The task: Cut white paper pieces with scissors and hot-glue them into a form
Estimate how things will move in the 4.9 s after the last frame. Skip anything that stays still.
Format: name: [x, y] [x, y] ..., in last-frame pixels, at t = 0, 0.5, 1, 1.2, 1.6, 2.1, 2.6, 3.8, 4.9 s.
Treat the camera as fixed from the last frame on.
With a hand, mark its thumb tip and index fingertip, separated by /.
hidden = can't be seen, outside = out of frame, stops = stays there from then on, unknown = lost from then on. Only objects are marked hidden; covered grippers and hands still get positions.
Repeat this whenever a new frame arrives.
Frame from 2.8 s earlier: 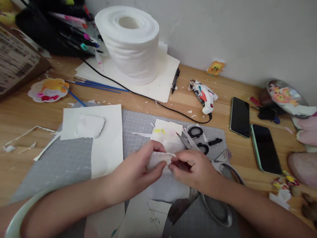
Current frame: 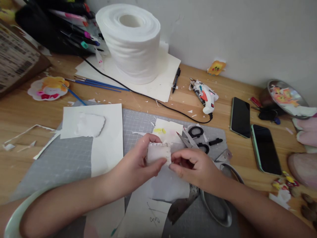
white tissue-wrapped paper square: [159, 154] [160, 157] [160, 149] [156, 149] [154, 149] [164, 152] [159, 159] [161, 162] [160, 153]
left hand: [165, 159]/[160, 147] [164, 163]/[162, 153] [163, 150]/[161, 142] [154, 151]/[158, 147] [151, 152]/[152, 154] [158, 154]/[162, 154] [160, 149]/[161, 157] [163, 151]/[159, 164] [160, 159]/[163, 141]
right hand: [170, 167]/[168, 167] [169, 161]/[173, 171] [182, 149]/[174, 144] [183, 150]/[178, 153] [182, 151]/[178, 154] [183, 154]/[182, 164] [183, 152]/[182, 159] [173, 166]/[172, 170] [176, 160]/[173, 166]

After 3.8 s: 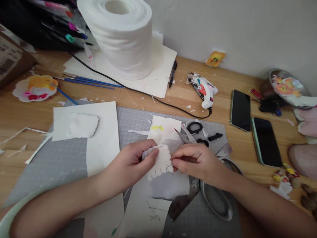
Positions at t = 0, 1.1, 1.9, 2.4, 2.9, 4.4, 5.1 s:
white tissue-wrapped paper square: [158, 161] [158, 151] [158, 148] [160, 152] [155, 154] [141, 142] [142, 142]
white hot glue gun: [204, 89] [204, 89] [204, 89] [204, 89] [206, 86] [198, 126] [198, 126]
left hand: [160, 149]/[157, 163] [158, 157]/[161, 139] [155, 177]/[161, 184] [158, 149]/[154, 139] [153, 148]/[146, 157] [149, 133]/[144, 146] [148, 132]/[145, 146]
right hand: [171, 164]/[170, 168] [174, 158]/[172, 164] [176, 168]/[174, 170] [203, 121]/[203, 119] [212, 95]/[207, 104] [195, 129]/[197, 125] [195, 128]/[197, 124]

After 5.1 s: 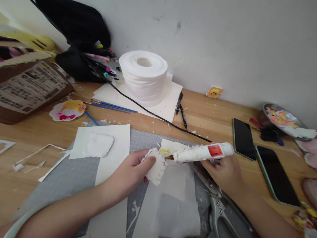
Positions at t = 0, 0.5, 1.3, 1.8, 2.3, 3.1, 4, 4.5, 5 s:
white tissue-wrapped paper square: [155, 166] [155, 165] [156, 165] [157, 165] [157, 165] [157, 165] [158, 166] [158, 170] [149, 164]
white hot glue gun: [204, 153] [208, 150] [204, 151] [207, 151] [204, 150] [206, 150] [201, 154] [203, 153] [239, 117]
left hand: [160, 156]/[156, 170] [160, 155]/[157, 167] [160, 155]/[157, 168] [160, 156]/[158, 168] [159, 154]/[159, 167] [160, 155]/[159, 167] [159, 156]/[159, 165] [159, 159]/[155, 171] [148, 158]/[159, 157]
right hand: [201, 154]/[203, 150] [204, 153]/[205, 152] [202, 154]/[203, 150] [202, 154]/[204, 152] [203, 154]/[204, 150] [204, 154]/[205, 151] [203, 156]/[203, 150] [205, 156]/[205, 150] [219, 126]/[219, 130]

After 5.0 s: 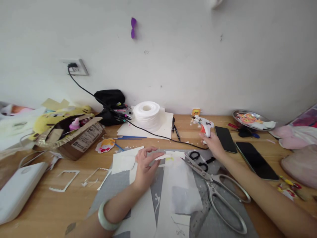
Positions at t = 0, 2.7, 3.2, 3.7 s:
white hot glue gun: [204, 124] [194, 129] stops
left hand: [158, 157]/[163, 155] [155, 162]/[158, 157] [154, 165]/[157, 159] [157, 171]/[160, 164]

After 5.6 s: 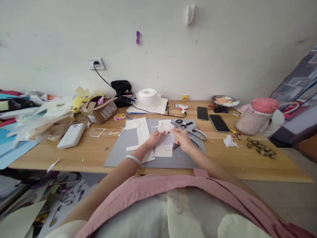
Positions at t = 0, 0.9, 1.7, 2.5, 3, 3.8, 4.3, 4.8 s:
white tissue-wrapped paper square: [135, 124] [135, 124] [135, 124] [135, 124] [135, 124] [137, 116] [155, 128] [155, 129]
left hand: [168, 134]/[169, 131] [165, 121]/[165, 128] [164, 126]/[164, 130] [161, 124]/[160, 126] [162, 122]/[162, 126] [143, 113]/[141, 116] [161, 123]/[162, 122] [156, 119]/[164, 121]
right hand: [172, 128]/[170, 128] [168, 129]/[171, 134] [168, 130]/[168, 134] [170, 131]/[171, 133] [168, 129]/[171, 134] [168, 128]/[170, 133] [172, 130]/[169, 128] [170, 135]/[168, 129]

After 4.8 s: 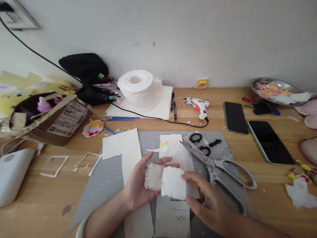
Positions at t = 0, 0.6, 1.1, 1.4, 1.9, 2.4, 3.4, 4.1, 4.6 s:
white tissue-wrapped paper square: [174, 183] [165, 184] [178, 173] [180, 173] [179, 181] [172, 220] [168, 217] [168, 220] [184, 169]
white tissue-wrapped paper square: [154, 177] [155, 187] [166, 179] [161, 178] [135, 144] [119, 145] stops
thin white tissue sheet: [177, 157] [177, 157] [177, 157] [177, 157] [177, 157] [179, 170] [179, 162] [180, 168] [173, 171]
left hand: [155, 153]/[171, 159] [162, 158]/[179, 165] [166, 169]/[179, 166] [161, 182]/[176, 167] [136, 142]/[135, 145] [167, 175]/[165, 158] [172, 187]/[187, 175] [175, 187]/[187, 171] [162, 167]/[161, 148]
right hand: [186, 198]/[181, 178] [178, 204]/[170, 182] [188, 185]/[184, 174] [190, 185]/[188, 172] [190, 185]/[187, 180] [185, 216]/[179, 215] [179, 216]/[175, 216] [180, 222]/[177, 223] [192, 169]/[191, 172]

